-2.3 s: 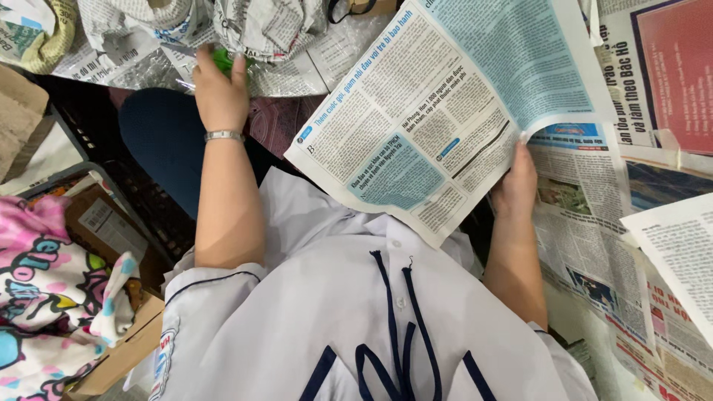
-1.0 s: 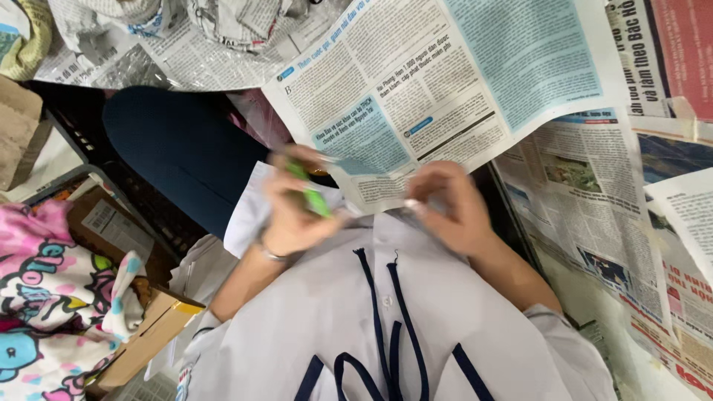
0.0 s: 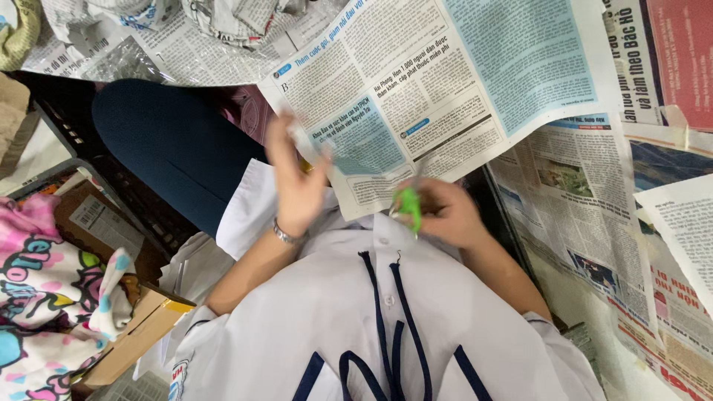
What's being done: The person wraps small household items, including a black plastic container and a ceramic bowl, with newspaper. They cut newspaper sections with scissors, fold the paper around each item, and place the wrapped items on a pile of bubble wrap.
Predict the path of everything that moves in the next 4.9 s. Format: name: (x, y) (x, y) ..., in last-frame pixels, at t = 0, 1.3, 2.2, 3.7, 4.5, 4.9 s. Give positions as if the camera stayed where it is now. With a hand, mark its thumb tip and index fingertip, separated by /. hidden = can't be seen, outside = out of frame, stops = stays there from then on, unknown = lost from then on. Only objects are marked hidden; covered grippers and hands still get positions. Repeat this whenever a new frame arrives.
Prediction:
green-handled scissors: (411, 202) (435, 181) (431, 189) (399, 164) (392, 163) (393, 158)
large newspaper sheet with blue column: (437, 80) (395, 64) (398, 61) (378, 66) stops
left hand: (333, 161)/(298, 117) (251, 59)/(207, 14) (383, 152)/(396, 154) (376, 129)/(383, 133) (375, 129)/(381, 135) (376, 133)/(381, 140)
right hand: (404, 220)/(399, 189) (424, 192)/(424, 165) (424, 201)/(422, 186) (391, 175)/(389, 163) (384, 179)/(385, 167) (386, 171)/(385, 165)

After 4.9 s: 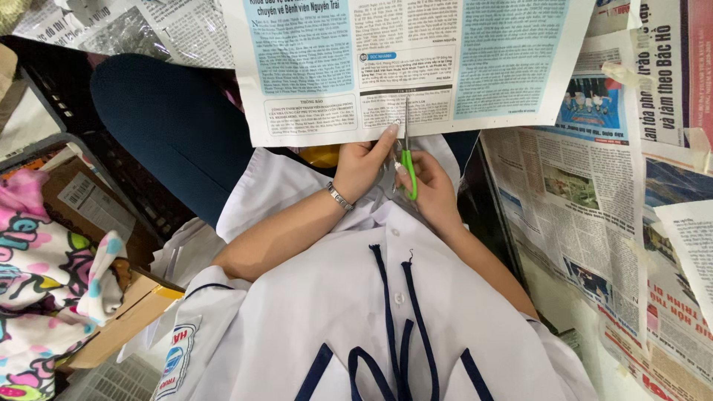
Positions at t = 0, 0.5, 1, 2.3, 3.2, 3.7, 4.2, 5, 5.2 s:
green-handled scissors: (407, 157) (408, 153) (409, 143) (401, 124) (392, 118) (390, 106) (382, 97) (370, 79) (370, 71)
large newspaper sheet with blue column: (401, 61) (404, 63) (405, 65) (395, 68) (385, 74) (381, 75) (373, 77) (363, 73) (367, 71)
left hand: (393, 131)/(397, 139) (392, 136)/(398, 130) (392, 141)/(399, 138) (387, 147)/(391, 134) (384, 153)/(387, 141) (389, 162)/(392, 155) (389, 166)/(394, 163) (393, 175)/(394, 173) (392, 176)/(393, 174)
right hand: (399, 170)/(397, 164) (401, 163)/(398, 158) (403, 152)/(398, 153) (395, 135)/(392, 135) (387, 127)/(385, 125) (386, 116)/(384, 116) (381, 107)/(380, 105) (369, 89)/(371, 85) (369, 82)/(371, 78)

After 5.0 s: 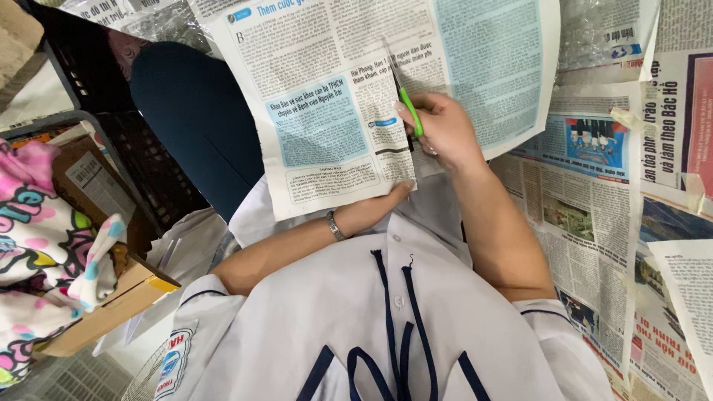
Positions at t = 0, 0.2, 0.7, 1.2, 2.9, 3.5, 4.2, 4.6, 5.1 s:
green-handled scissors: (404, 97) (405, 90) (392, 73) (382, 55) outside outside outside hidden hidden
large newspaper sheet with blue column: (390, 89) (393, 88) (389, 88) (389, 90) outside stops
smaller newspaper piece with blue headline: hidden hidden hidden hidden (364, 150) (502, 89) (491, 90) (508, 94) (512, 93)
black plastic container: hidden hidden hidden hidden hidden hidden hidden (484, 93) (473, 113)
left hand: (412, 190)/(412, 188) (410, 191)/(410, 189) (411, 192)/(409, 188) (410, 200)/(408, 197) (402, 180)/(407, 176) outside unknown
right hand: (400, 106)/(400, 102) (401, 99)/(400, 96) (386, 84)/(385, 76) (377, 64)/(379, 61) (406, 174)/(424, 116) (523, 142)/(508, 132) (503, 144)/(486, 141) (498, 148)/(487, 143) (549, 123)/(539, 108)

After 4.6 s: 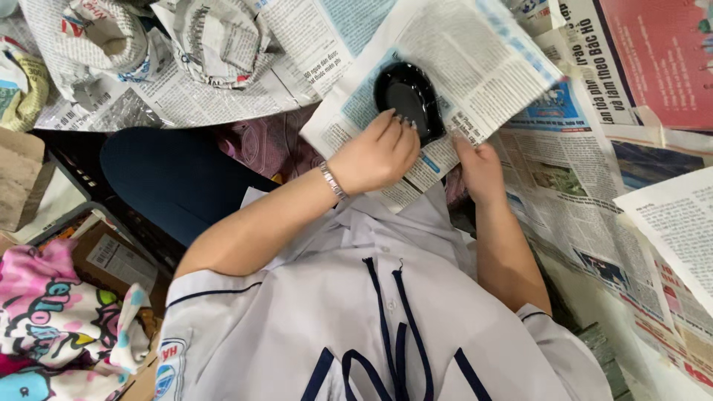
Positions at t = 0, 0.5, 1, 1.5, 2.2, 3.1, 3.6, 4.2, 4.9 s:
smaller newspaper piece with blue headline: (451, 84) (441, 88) (398, 130) (385, 116) (382, 116) (380, 128) (394, 119) (392, 121) (397, 112)
black plastic container: (408, 100) (407, 119) hidden hidden hidden hidden hidden hidden hidden
left hand: (405, 150)/(412, 127) (417, 155)/(433, 142) (393, 173)/(401, 153) (391, 165)/(389, 146) (389, 140)/(408, 115) (371, 90)/(364, 61) (306, 94)/(317, 88) (387, 196)/(402, 179) (398, 181)/(412, 169)
right hand: (458, 136)/(448, 134) (490, 103)/(478, 91) (427, 158)/(411, 138) (405, 166)/(408, 140) (418, 160)/(413, 135) (412, 156)/(411, 136) (415, 151)/(420, 130) (411, 147)/(425, 131) (415, 152)/(419, 127)

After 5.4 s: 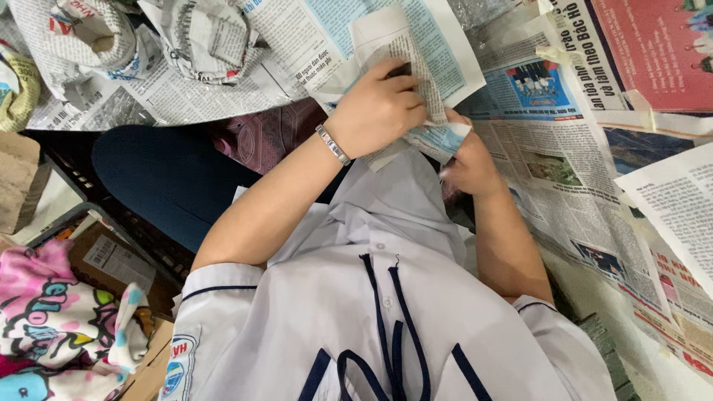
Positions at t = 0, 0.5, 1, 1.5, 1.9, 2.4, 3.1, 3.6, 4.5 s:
left hand: (412, 115)/(410, 114) (382, 146)/(378, 138) (420, 163)/(430, 127) (399, 143)/(421, 129) (394, 141)/(403, 139) (392, 163)/(406, 139) (413, 162)/(416, 133) (414, 144)/(420, 129) (408, 159)/(409, 133)
right hand: (431, 158)/(427, 124) (431, 124)/(434, 113) (436, 123)/(467, 78) (462, 141)/(475, 108) (430, 149)/(414, 147) (427, 153)/(415, 146) (421, 156)/(418, 144) (436, 133)/(442, 104) (444, 124)/(456, 98)

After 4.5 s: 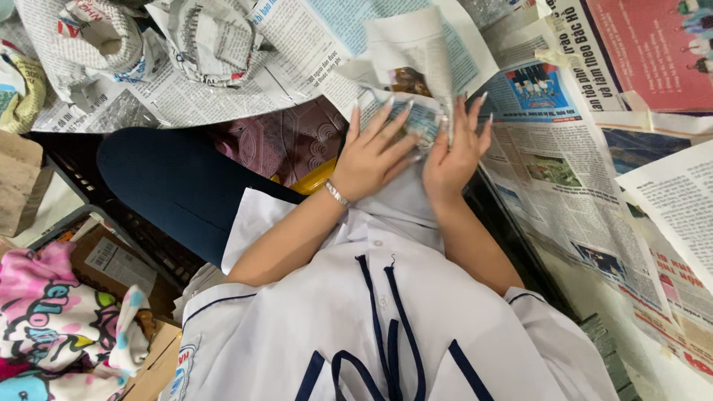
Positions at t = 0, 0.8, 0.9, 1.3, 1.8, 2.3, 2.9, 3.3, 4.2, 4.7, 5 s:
smaller newspaper piece with blue headline: (410, 87) (370, 90) (368, 98) (368, 126) (371, 114) (386, 155) (378, 175) (374, 166) (366, 177) (367, 177) (371, 189)
left hand: (410, 160)/(411, 134) (353, 149)/(353, 131) (354, 155)/(355, 141) (364, 163)/(368, 144) (360, 159)/(362, 139) (366, 170)/(368, 156) (371, 179)/(371, 166) (365, 173)/(364, 158) (371, 217)/(351, 172) (368, 210)/(349, 168) (373, 231)/(360, 198)
right hand: (446, 126)/(458, 100) (381, 167)/(379, 137) (394, 167)/(392, 127) (384, 144)/(385, 113) (391, 152)/(380, 105) (386, 179)/(362, 142) (399, 185)/(372, 183) (384, 161)/(363, 129) (368, 160)/(354, 134) (376, 140)/(364, 135) (364, 155)/(352, 151)

